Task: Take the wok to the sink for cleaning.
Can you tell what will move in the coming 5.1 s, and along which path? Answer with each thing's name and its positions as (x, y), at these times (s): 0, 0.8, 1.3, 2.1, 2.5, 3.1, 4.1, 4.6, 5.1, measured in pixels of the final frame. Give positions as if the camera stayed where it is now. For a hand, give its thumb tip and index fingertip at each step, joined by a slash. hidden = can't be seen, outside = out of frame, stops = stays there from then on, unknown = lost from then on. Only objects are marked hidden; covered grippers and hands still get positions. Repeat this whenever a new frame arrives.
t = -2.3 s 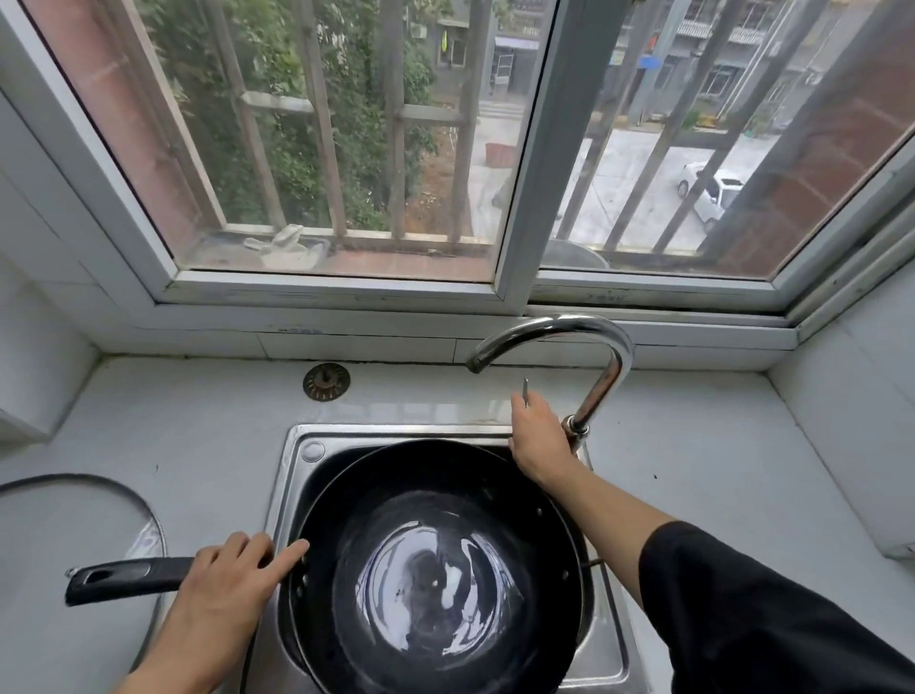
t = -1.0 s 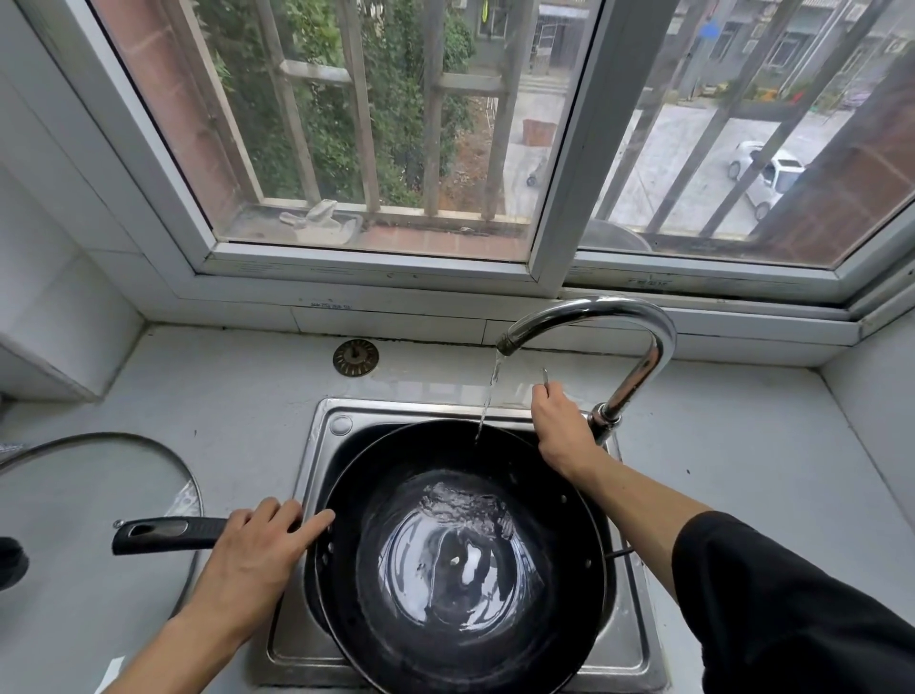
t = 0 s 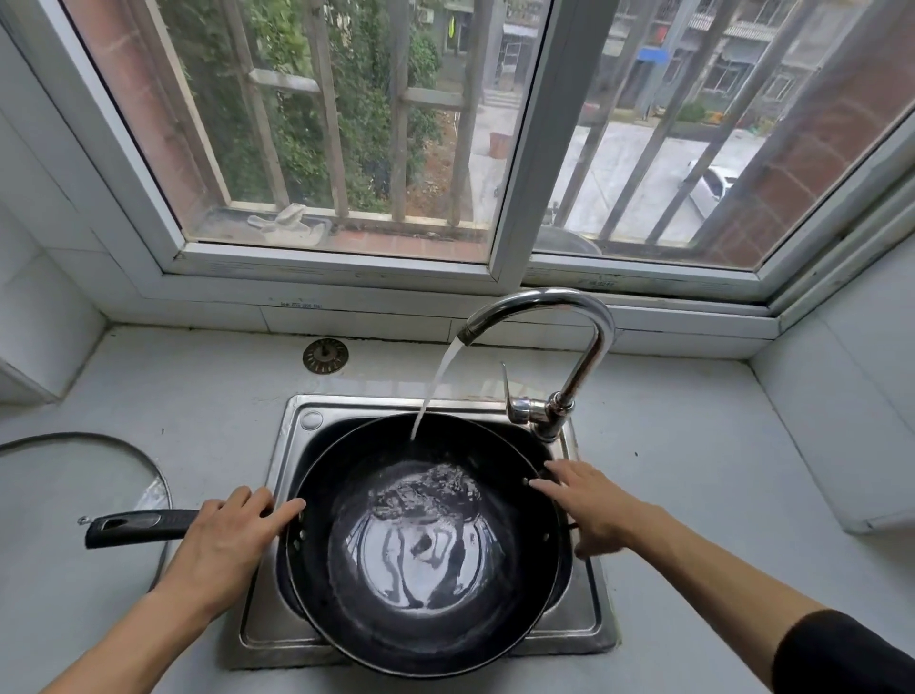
black wok: (425, 544) (461, 532) (496, 524) (499, 506) (509, 490) (512, 477) (445, 429) (413, 428) (362, 427)
left hand: (209, 571)/(279, 515) (252, 548)/(318, 500) (306, 506)/(360, 472) (331, 466)/(371, 438) (330, 450)/(380, 419) (350, 429)/(388, 399) (259, 409)/(315, 373) (215, 409)/(284, 372) (142, 398)/(228, 365)
right hand: (576, 551)/(532, 476) (623, 515)/(570, 465) (673, 529)/(616, 465) (677, 550)/(628, 465) (691, 543)/(643, 458) (693, 585)/(665, 485) (593, 514)/(579, 440) (555, 501)/(545, 435) (502, 486)/(492, 423)

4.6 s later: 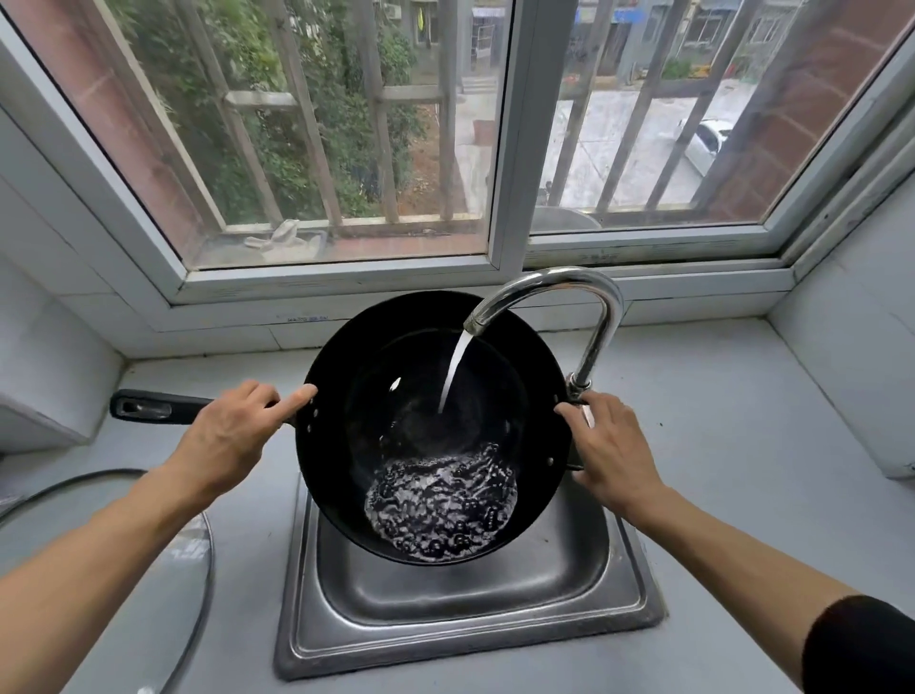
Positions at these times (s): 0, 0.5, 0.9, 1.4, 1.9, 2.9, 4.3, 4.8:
black wok: (433, 426) (382, 431) (351, 436) (332, 460) (339, 494) (405, 546) (497, 533) (510, 528)
left hand: (237, 432)/(300, 387) (166, 430)/(244, 387) (110, 454)/(202, 398) (77, 478)/(180, 421) (84, 518)/(186, 454) (215, 529)/(276, 485) (322, 513)/(371, 473) (341, 509)/(382, 468)
right hand: (584, 481)/(566, 417) (529, 473)/(510, 411) (497, 458)/(479, 402) (481, 468)/(456, 414) (487, 495)/(457, 438) (562, 526)/(516, 472) (678, 523)/(615, 464) (694, 524)/(628, 461)

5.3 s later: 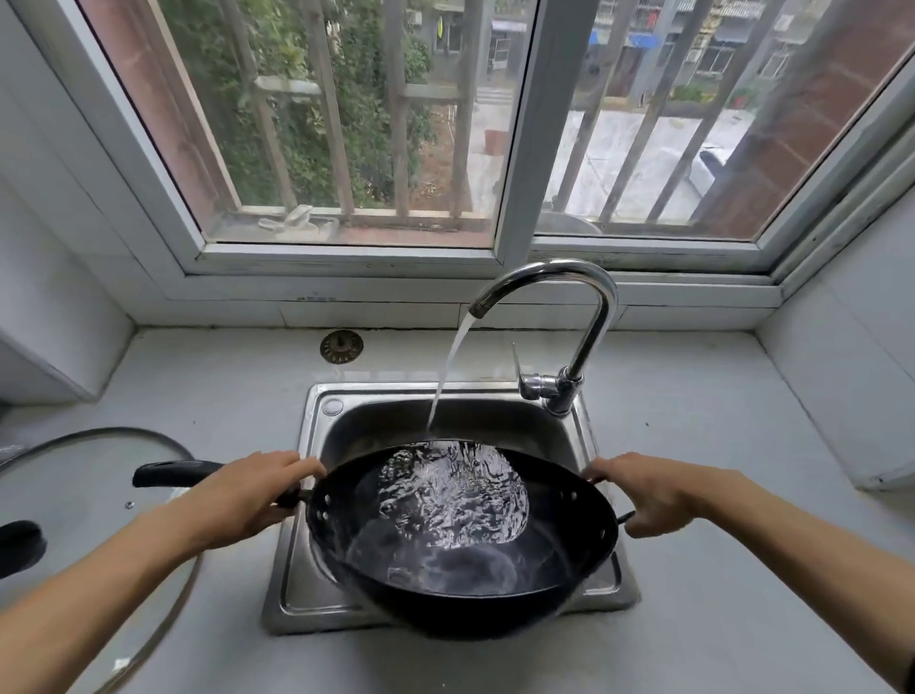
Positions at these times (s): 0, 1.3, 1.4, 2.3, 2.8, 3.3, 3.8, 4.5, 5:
black wok: (462, 532) (433, 475) (434, 471) (445, 437) (457, 429) (474, 425) (476, 419) (399, 418) (383, 418)
left hand: (295, 507)/(325, 482) (262, 499)/(288, 473) (265, 496)/(285, 465) (298, 459)/(302, 440) (313, 439)/(318, 421) (329, 427)/(337, 405) (335, 416)/(339, 401) (242, 457)/(253, 430) (227, 462)/(236, 434)
right hand: (633, 523)/(587, 482) (599, 450)/(608, 438) (600, 447)/(608, 435) (582, 415)/(588, 412) (590, 419)/(609, 416) (608, 426)/(623, 422) (612, 425)/(625, 423) (544, 394)/(555, 386) (528, 386)/(535, 378)

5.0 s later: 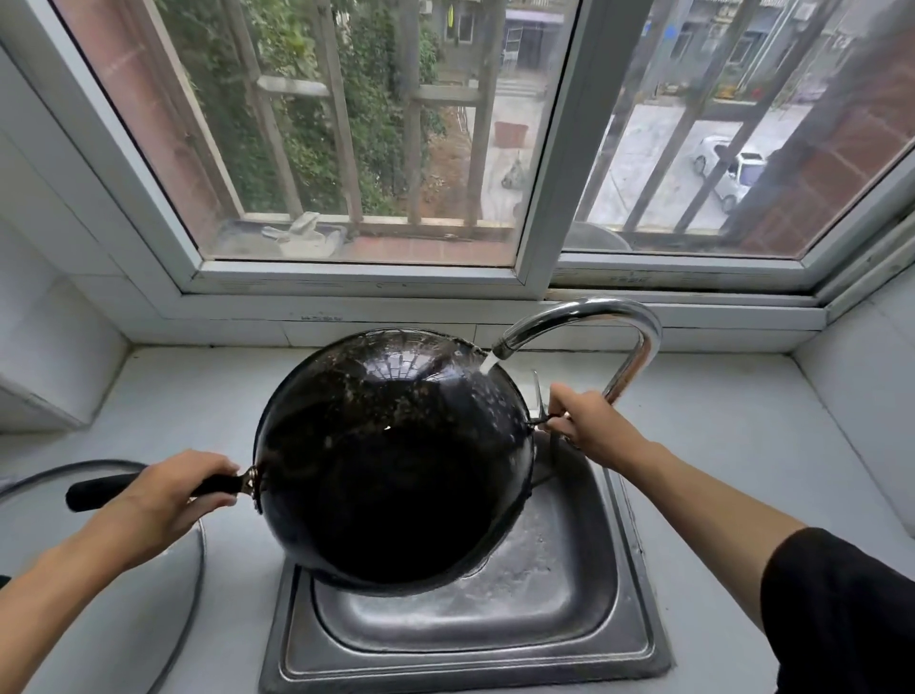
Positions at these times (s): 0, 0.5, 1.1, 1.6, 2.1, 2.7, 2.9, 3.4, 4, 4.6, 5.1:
black wok: (393, 461) (426, 471) (472, 516) (462, 574) (451, 572) (441, 501) (451, 492) (465, 464) (484, 459) (520, 461) (487, 455)
left hand: (222, 510)/(232, 480) (261, 509)/(269, 485) (297, 538)/(312, 501) (279, 569)/(294, 547) (266, 582)/(268, 572) (272, 537)/(278, 510) (285, 529)/(294, 509) (294, 522)/(303, 491) (314, 493)/(325, 461) (354, 454)/(367, 430) (322, 471)/(329, 443)
right hand: (552, 424)/(561, 417) (584, 442)/(595, 433) (639, 499)/(642, 498) (647, 558)/(659, 538) (623, 546)/(644, 537) (619, 530)/(602, 459) (630, 529)/(613, 467) (606, 497)/(624, 476) (610, 479)/(642, 472) (639, 506)/(675, 508) (612, 483)/(646, 479)

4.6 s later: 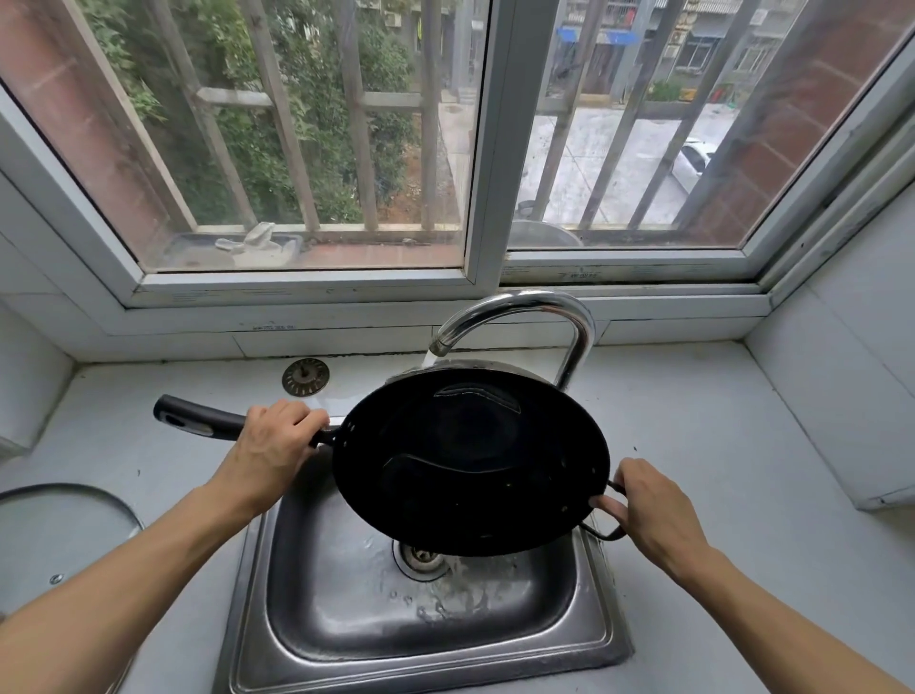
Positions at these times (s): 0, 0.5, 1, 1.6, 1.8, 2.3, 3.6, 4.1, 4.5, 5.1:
black wok: (470, 458) (438, 454) (359, 460) (335, 457) (333, 462) (314, 473) (386, 521) (398, 518) (404, 527) (404, 540)
left hand: (302, 462)/(314, 436) (269, 481)/(275, 452) (183, 527)/(185, 493) (154, 541)/(156, 504) (150, 548)/(151, 514) (126, 581)/(125, 541) (198, 586)/(203, 543) (208, 552)/(210, 515) (208, 562)/(220, 511) (212, 551)/(218, 526)
right hand: (591, 495)/(625, 495) (564, 474)/(596, 468) (495, 453)/(520, 434) (476, 439)/(501, 420) (478, 440)/(503, 421) (465, 435)/(488, 414) (528, 463)/(546, 446) (530, 507)/(538, 422) (558, 538)/(547, 452) (573, 531)/(545, 454)

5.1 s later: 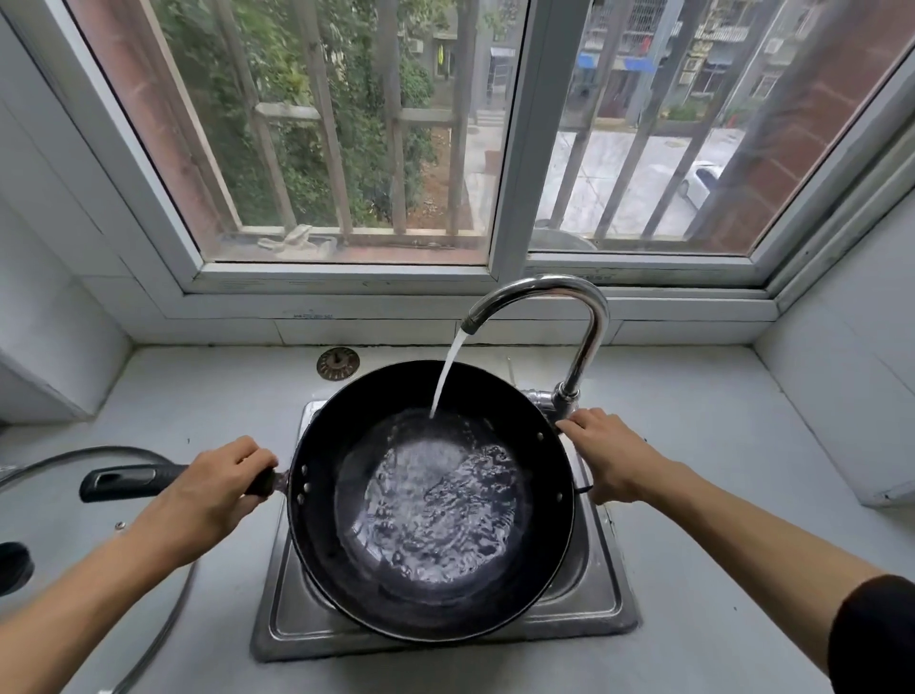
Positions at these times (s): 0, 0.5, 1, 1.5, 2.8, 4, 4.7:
black wok: (432, 501) (413, 503) (434, 514) (440, 526) (438, 526) (439, 519) (439, 519)
left hand: (264, 499)/(271, 476) (242, 506)/(259, 474) (273, 519)/(284, 489) (279, 533)/(292, 503) (295, 522)/(301, 496) (341, 447)/(329, 442) (339, 449)/(321, 453)
right hand: (586, 504)/(561, 434) (568, 505)/(546, 443) (585, 515)/(559, 451) (587, 528)/(563, 459) (575, 524)/(546, 435) (489, 398)/(504, 365) (497, 391)/(513, 362)

